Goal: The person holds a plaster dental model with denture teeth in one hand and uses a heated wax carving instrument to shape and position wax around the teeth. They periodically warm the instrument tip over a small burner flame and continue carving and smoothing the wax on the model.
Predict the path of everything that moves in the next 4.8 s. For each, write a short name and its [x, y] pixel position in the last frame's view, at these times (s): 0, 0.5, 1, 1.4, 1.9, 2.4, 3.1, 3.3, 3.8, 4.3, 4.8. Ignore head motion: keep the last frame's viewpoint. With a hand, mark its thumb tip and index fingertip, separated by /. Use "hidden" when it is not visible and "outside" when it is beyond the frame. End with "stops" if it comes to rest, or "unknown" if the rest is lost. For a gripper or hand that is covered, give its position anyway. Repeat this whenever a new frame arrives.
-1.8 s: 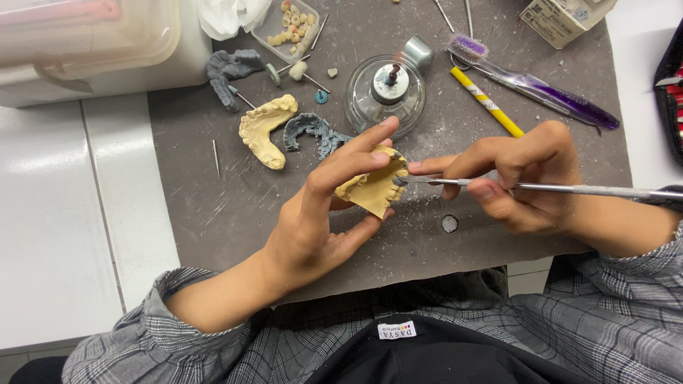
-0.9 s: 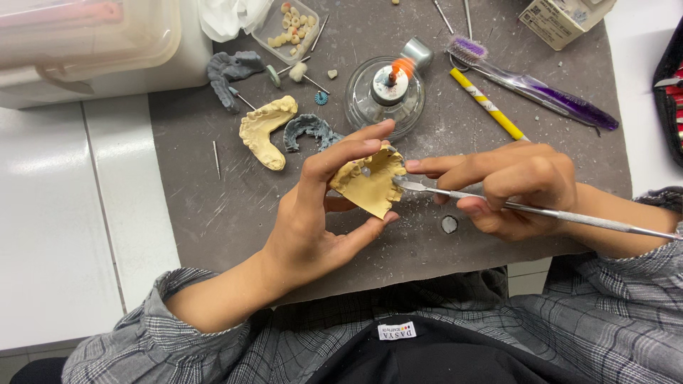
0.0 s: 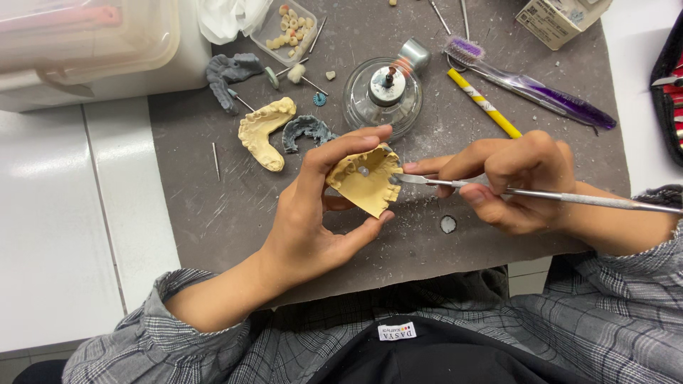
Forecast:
yellow plaster upper dental model with palate hole: [367, 179] [366, 179] [373, 193] [377, 211] [379, 232] [401, 231] [409, 227] stops
steel wax knife with flat blade and bent tip: [544, 195] [542, 212] [571, 190] [579, 205] [543, 169] [607, 133] [548, 198] [544, 199] [539, 210] stops
left hand: [391, 215]/[370, 143] [389, 217]/[369, 137] [395, 232]/[382, 152] [398, 249]/[398, 168] [351, 258]/[396, 180] [385, 266]/[402, 196] [394, 258]/[401, 196] stops
right hand: [467, 187]/[501, 180] [459, 195]/[484, 186] [463, 183]/[483, 177] [499, 186]/[494, 184] [561, 168]/[498, 99] [607, 118]/[513, 145] [451, 206]/[453, 198] [446, 210]/[457, 198] [447, 214]/[454, 205] [444, 212]/[456, 203] [448, 217]/[455, 208]

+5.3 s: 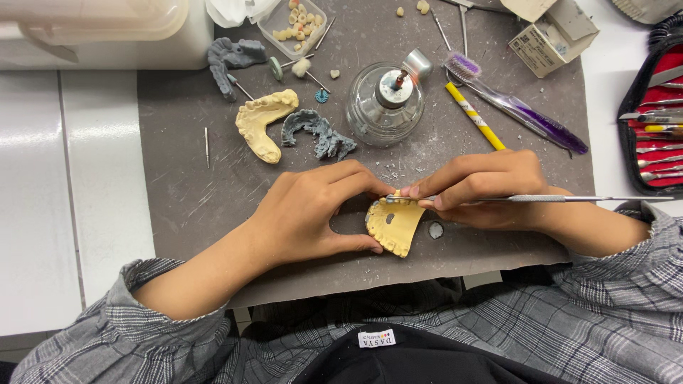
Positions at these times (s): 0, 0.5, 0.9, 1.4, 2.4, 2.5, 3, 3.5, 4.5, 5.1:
steel wax knife with flat blade and bent tip: [528, 198] [527, 197] [527, 196] [529, 196] [529, 110] [493, 125] [447, 144] stops
slim steel double-ended wax carver: [511, 117] [511, 117] [511, 117] [511, 117] [511, 117] [511, 117] [511, 117] [529, 127] [559, 167] [531, 163]
purple toothbrush: [515, 107] [515, 107] [515, 107] [515, 107] [515, 107] [515, 107] [515, 107] [534, 84] [528, 85] [528, 85]
left hand: [378, 250]/[390, 192] [377, 251]/[389, 193] [377, 249]/[386, 192] [377, 249]/[384, 192] [371, 241]/[394, 201] [371, 242]/[395, 200] [379, 235]/[387, 205] [370, 215]/[364, 201] [376, 249]/[390, 198] [379, 254]/[396, 200]
right hand: [430, 211]/[440, 204] [431, 211]/[439, 204] [429, 207]/[440, 204] [430, 207]/[443, 206] [493, 190]/[488, 161] [493, 201]/[484, 176] [539, 100]/[555, 93] [521, 124]/[527, 104] [434, 203]/[458, 179] [429, 197]/[457, 177]

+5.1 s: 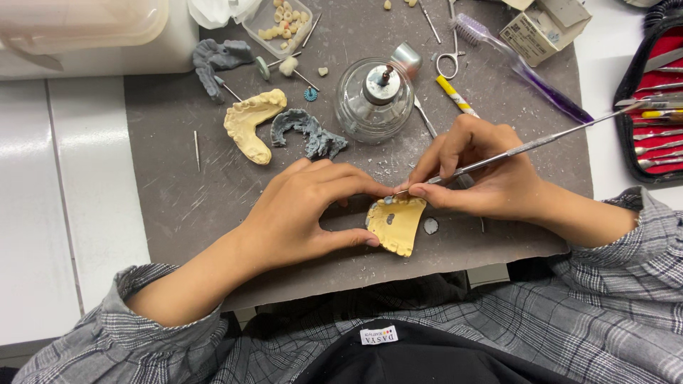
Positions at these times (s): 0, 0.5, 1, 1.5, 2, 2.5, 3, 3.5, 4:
right hand: [424, 190]/[452, 168] [424, 194]/[452, 177] [423, 195]/[453, 178] stops

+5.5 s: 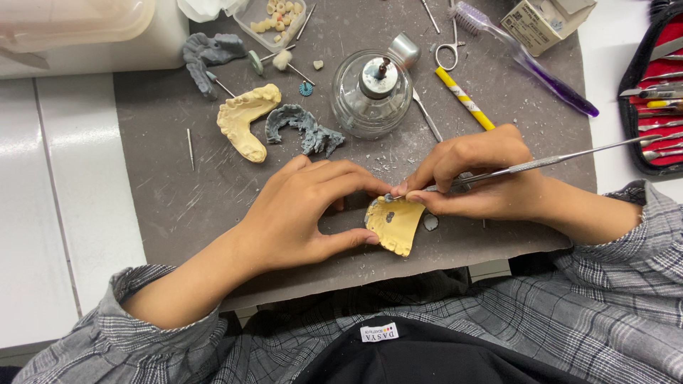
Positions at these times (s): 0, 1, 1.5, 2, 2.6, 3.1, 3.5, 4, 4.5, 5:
steel wax knife with flat blade and bent tip: [433, 128] [433, 128] [433, 128] [433, 128] [433, 128] [433, 128] [433, 128] [433, 128] [433, 128] [478, 144]
slim steel double-ended wax carver: [525, 166] [525, 167] [524, 168] [525, 167] [524, 165] [530, 160] [592, 107] [488, 111] [457, 98] [457, 98]
left hand: [374, 247]/[391, 193] [372, 248]/[389, 194] [372, 249]/[388, 197] [373, 248]/[389, 194] [373, 248]/[391, 194] [372, 247]/[387, 191] [373, 241]/[397, 204] [369, 231]/[387, 207] [371, 229]/[397, 203] [358, 219]/[396, 200]
right hand: [422, 199]/[448, 190] [421, 202]/[449, 194] [421, 202]/[446, 195] [419, 201]/[447, 193] [420, 198]/[448, 190] [426, 196]/[455, 186] [530, 105]/[567, 82] [500, 170]/[496, 118] [452, 166]/[465, 128] [472, 149]/[474, 132]

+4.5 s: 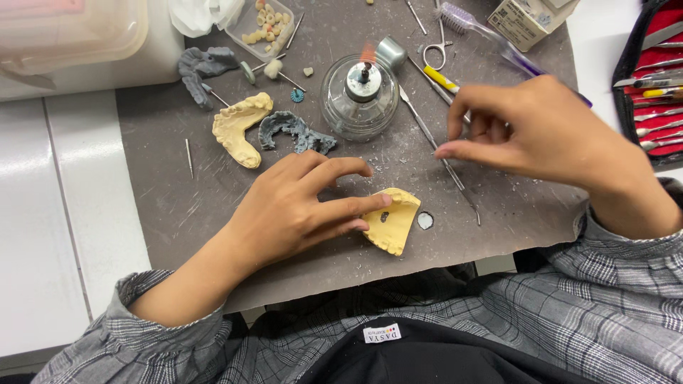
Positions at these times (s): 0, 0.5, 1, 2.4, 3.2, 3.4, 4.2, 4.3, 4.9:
yellow plaster upper dental model with palate hole: [391, 220] [390, 221] [389, 222] [399, 206] [325, 167] [325, 167] [219, 73] [222, 96] [241, 138]
steel wax knife with flat blade and bent tip: [441, 156] [459, 136] [538, 123] [452, 7] [443, 9] [445, 11] [452, 2] stops
left hand: [363, 226]/[387, 199] [350, 216]/[385, 196] [352, 220]/[387, 203] [405, 249]/[398, 172] [365, 232]/[322, 98] [366, 226]/[313, 104] [234, 89]/[164, 22] [231, 88]/[161, 48] [286, 144]/[196, 141]
right hand: [443, 161]/[454, 123] [464, 143]/[465, 126] [511, 105]/[501, 93] outside outside/[450, 4] outside/[452, 2] outside stops

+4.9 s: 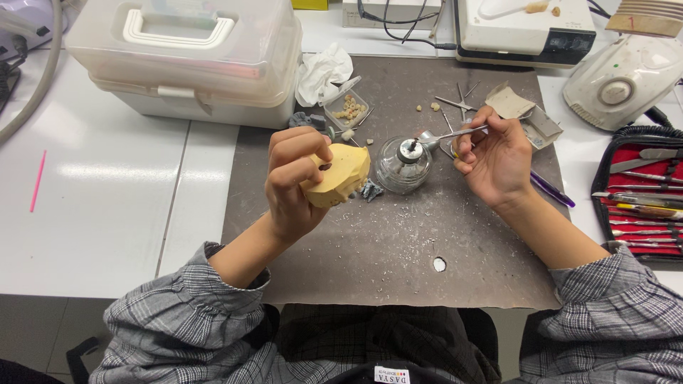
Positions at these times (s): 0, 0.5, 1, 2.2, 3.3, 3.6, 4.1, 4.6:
yellow plaster upper dental model with palate hole: [337, 175] [339, 181] [337, 184] [377, 209] [408, 279] stops
steel wax knife with flat blade and bent tip: [475, 129] [474, 130] [475, 130] [472, 122] [435, 220] stops
left hand: [360, 185]/[315, 169] [361, 192]/[315, 177] [363, 186]/[309, 169] [375, 202]/[384, 167] [402, 314]/[433, 267] [403, 311]/[431, 263] [401, 311]/[426, 263] [405, 314]/[426, 262]
right hand: [493, 115]/[479, 125] [493, 116]/[480, 126] [494, 116]/[481, 126] [491, 110]/[477, 118] [416, 222]/[425, 215] stops

